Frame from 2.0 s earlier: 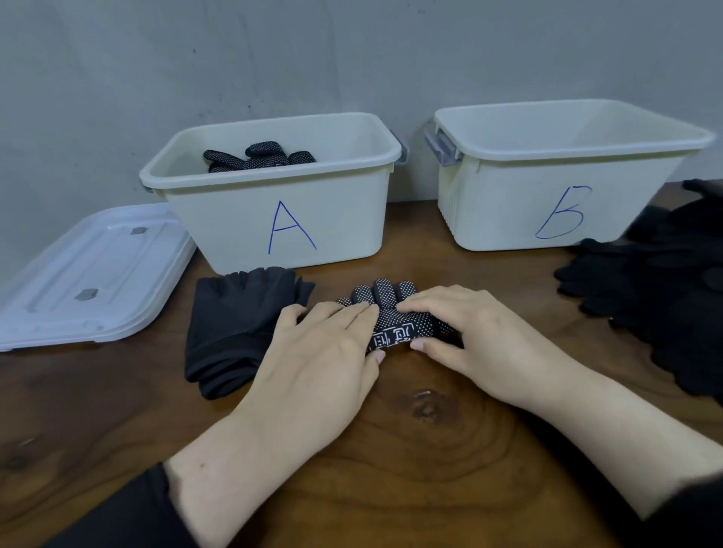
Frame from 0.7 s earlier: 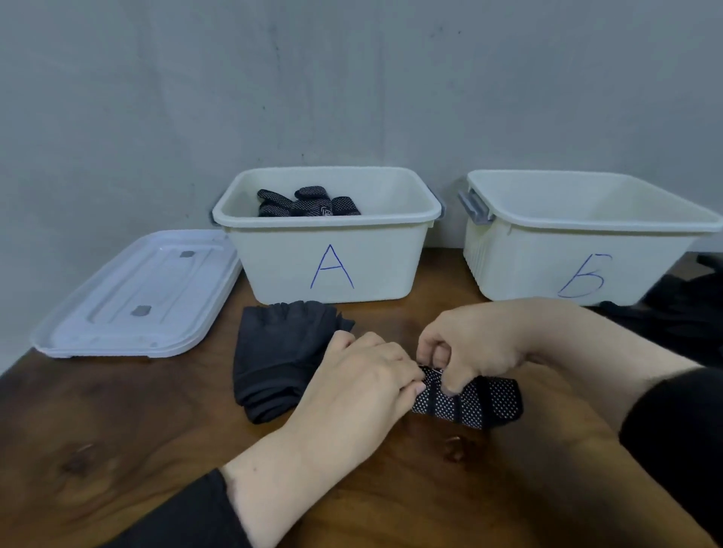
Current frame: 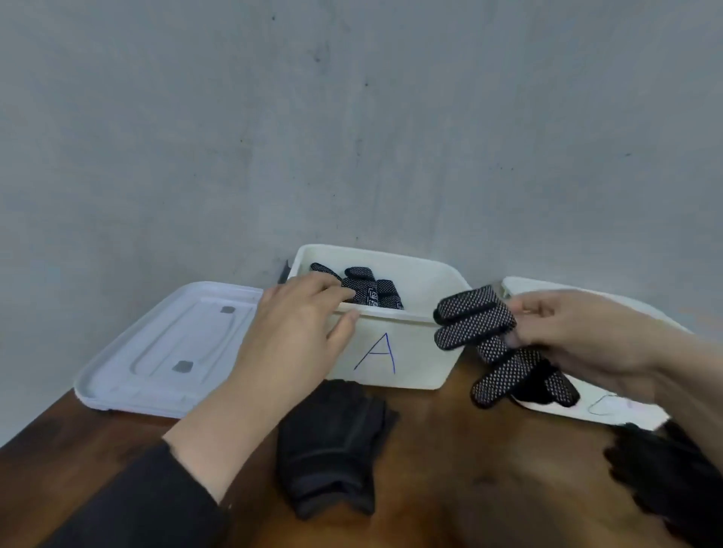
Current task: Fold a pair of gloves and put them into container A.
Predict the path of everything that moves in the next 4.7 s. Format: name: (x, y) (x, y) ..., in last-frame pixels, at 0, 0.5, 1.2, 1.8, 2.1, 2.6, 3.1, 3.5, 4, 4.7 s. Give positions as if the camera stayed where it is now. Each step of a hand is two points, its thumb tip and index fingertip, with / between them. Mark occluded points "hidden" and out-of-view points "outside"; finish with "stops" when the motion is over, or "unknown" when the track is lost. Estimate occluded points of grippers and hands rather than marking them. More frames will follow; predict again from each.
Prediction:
pair of black dotted gloves: (503, 345) (406, 277) (396, 279) stops
black dotted glove: hidden hidden hidden outside outside outside outside outside (612, 468) (472, 466)
left hand: (350, 313)/(349, 301) (340, 317)/(354, 296) (341, 301)/(348, 276) (549, 441)/(548, 419) (623, 478)/(624, 457) (701, 547)/(688, 499) outside/(695, 508) (707, 511)/(677, 484) (532, 497)/(519, 501) (480, 493)/(475, 483)
right hand: (508, 352)/(487, 342) (416, 274)/(418, 267) (440, 220)/(434, 238) (598, 461)/(579, 445) (679, 458)/(653, 442) outside outside outside (597, 375)/(590, 385) (513, 543)/(501, 533)

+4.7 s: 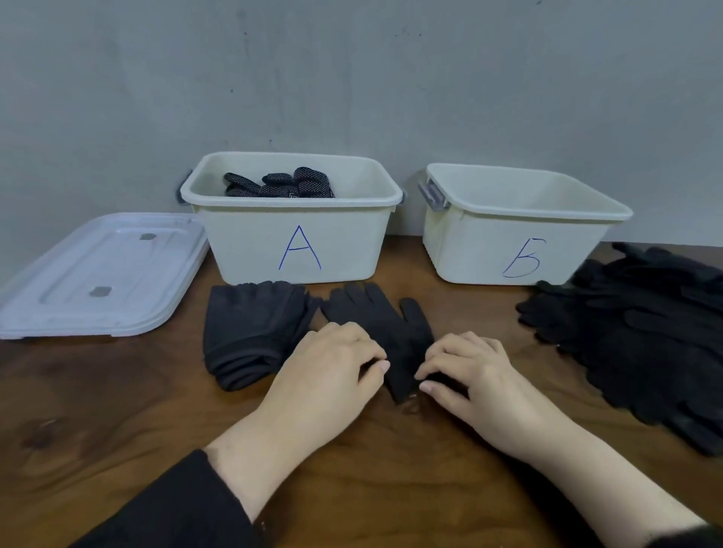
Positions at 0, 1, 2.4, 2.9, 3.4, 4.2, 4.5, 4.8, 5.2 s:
black dotted glove: (382, 333) (411, 360) stops
black dotted glove: hidden hidden (687, 332) (647, 333) (517, 351) (436, 245) (415, 337) (409, 351) (412, 354)
left hand: (389, 353)/(391, 350) (568, 374)/(560, 368) (588, 390)/(578, 365) (619, 342)/(587, 293) (512, 287)/(525, 290) (337, 290)/(347, 272) (338, 297)/(352, 282) (397, 361)/(393, 359) (406, 389)/(397, 380)
right hand: (420, 387)/(413, 384) (591, 338)/(580, 337) outside (673, 258)/(681, 254) (555, 236)/(555, 264) (465, 176)/(452, 185) (441, 348)/(427, 343) (440, 420)/(423, 399) (446, 431)/(429, 399)

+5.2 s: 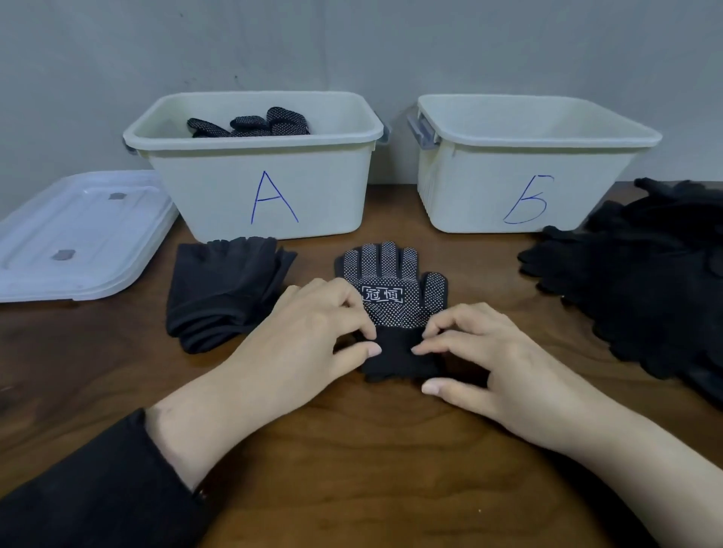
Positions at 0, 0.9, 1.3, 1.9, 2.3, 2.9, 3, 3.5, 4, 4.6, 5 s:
black dotted glove: (384, 316) (391, 301) (390, 300) (386, 290) (392, 293) (391, 292) (392, 292) (398, 292) (400, 321) (421, 340) (416, 278)
black dotted glove: (391, 307) (391, 297) (389, 297) (387, 290) (391, 296) (391, 293) (392, 293) (395, 293) (398, 324) (422, 342) (421, 282)
left hand: (383, 346)/(376, 336) (391, 312)/(391, 303) (377, 315)/(383, 297) (376, 317)/(381, 303) (381, 294)/(384, 288) (390, 311)/(386, 285) (390, 309)/(390, 277) (384, 292)/(393, 270) (382, 293)/(382, 287) (378, 291)/(369, 314) (218, 131)/(227, 155)
right hand: (425, 388)/(410, 356) (420, 320)/(412, 294) (413, 312)/(405, 310) (418, 314)/(400, 302) (420, 303)/(414, 306) (404, 318)/(396, 295) (405, 317)/(396, 286) (420, 290)/(411, 274) (419, 296)/(402, 297) (392, 332)/(382, 310) (389, 258)/(384, 253)

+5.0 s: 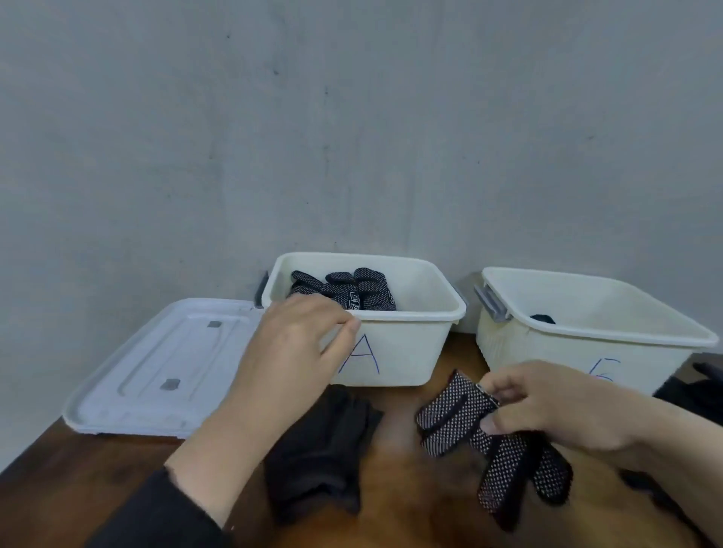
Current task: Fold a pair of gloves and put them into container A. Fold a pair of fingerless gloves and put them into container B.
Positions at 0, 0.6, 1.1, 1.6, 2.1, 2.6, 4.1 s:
black dotted glove: (494, 441) (401, 244) (318, 286) (294, 269) stops
black dotted glove: (494, 441) (401, 244) (318, 286) (294, 269) stops
left hand: (352, 316)/(349, 328) (304, 286)/(313, 284) (269, 282)/(288, 280) (303, 282)/(315, 276) (576, 427)/(590, 418) (648, 498)/(660, 482) (601, 426)/(622, 448)
right hand: (484, 434)/(474, 423) (390, 237)/(389, 237) (308, 271)/(324, 276) (378, 259)/(371, 276) (635, 463)/(611, 453) (721, 471)/(697, 457) (702, 493)/(683, 440)

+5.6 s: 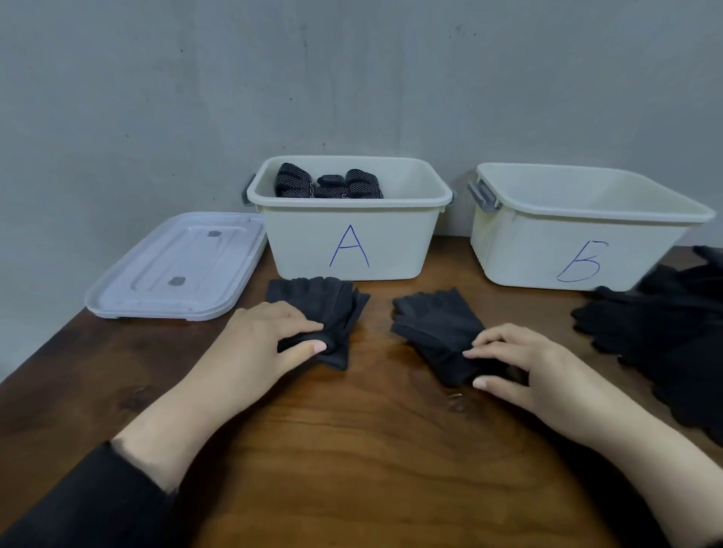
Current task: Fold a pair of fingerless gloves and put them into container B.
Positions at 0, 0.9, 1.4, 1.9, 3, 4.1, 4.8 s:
black fingerless glove: (443, 331) (469, 371) (459, 342) (455, 340) (451, 370) (521, 297) (628, 189)
black fingerless glove with 5.11 label: (316, 314) (497, 292) (526, 314) (498, 249) (446, 331) (514, 296) (621, 193)
left hand: (323, 342)/(327, 323) (499, 275)/(505, 271) (420, 368)/(447, 347) (396, 338)/(417, 340) (410, 351)/(440, 334) (512, 311)/(509, 276) (515, 230)/(516, 200)
right hand: (477, 388)/(458, 358) (533, 296)/(489, 282) (554, 310)/(540, 296) (531, 228)/(519, 226) (486, 322)/(488, 308) (546, 293)/(555, 246) (648, 169)/(634, 174)

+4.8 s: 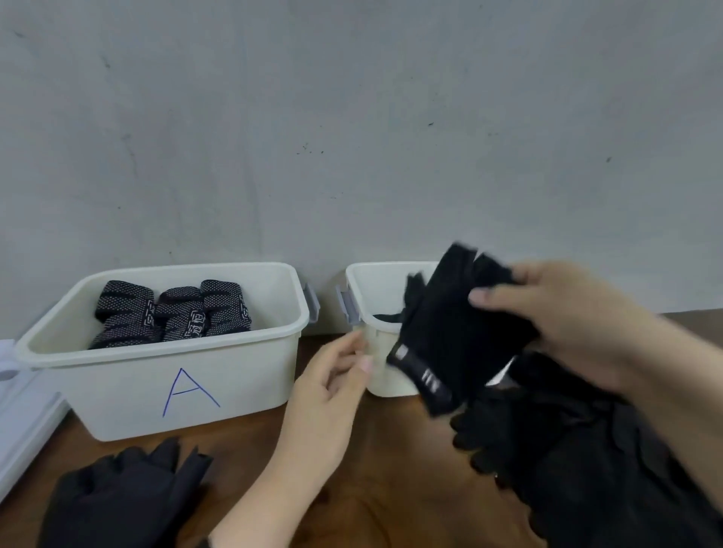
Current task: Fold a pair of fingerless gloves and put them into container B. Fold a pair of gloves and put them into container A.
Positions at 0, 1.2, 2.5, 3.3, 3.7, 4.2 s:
black fingerless glove: (458, 328) (424, 303) stops
black fingerless glove with 5.11 label: (454, 328) (424, 302) stops
black dotted glove: hidden hidden outside outside (481, 534) (289, 524)
left hand: (368, 365)/(366, 330) (347, 370)/(354, 352) (584, 535)/(583, 494) (631, 530)/(566, 446) (396, 500)/(415, 516) outside/(290, 536)
right hand: (471, 305)/(463, 307) (442, 242)/(432, 255) (710, 484)/outside outside (525, 474)/(498, 494) (384, 471)/(360, 452)

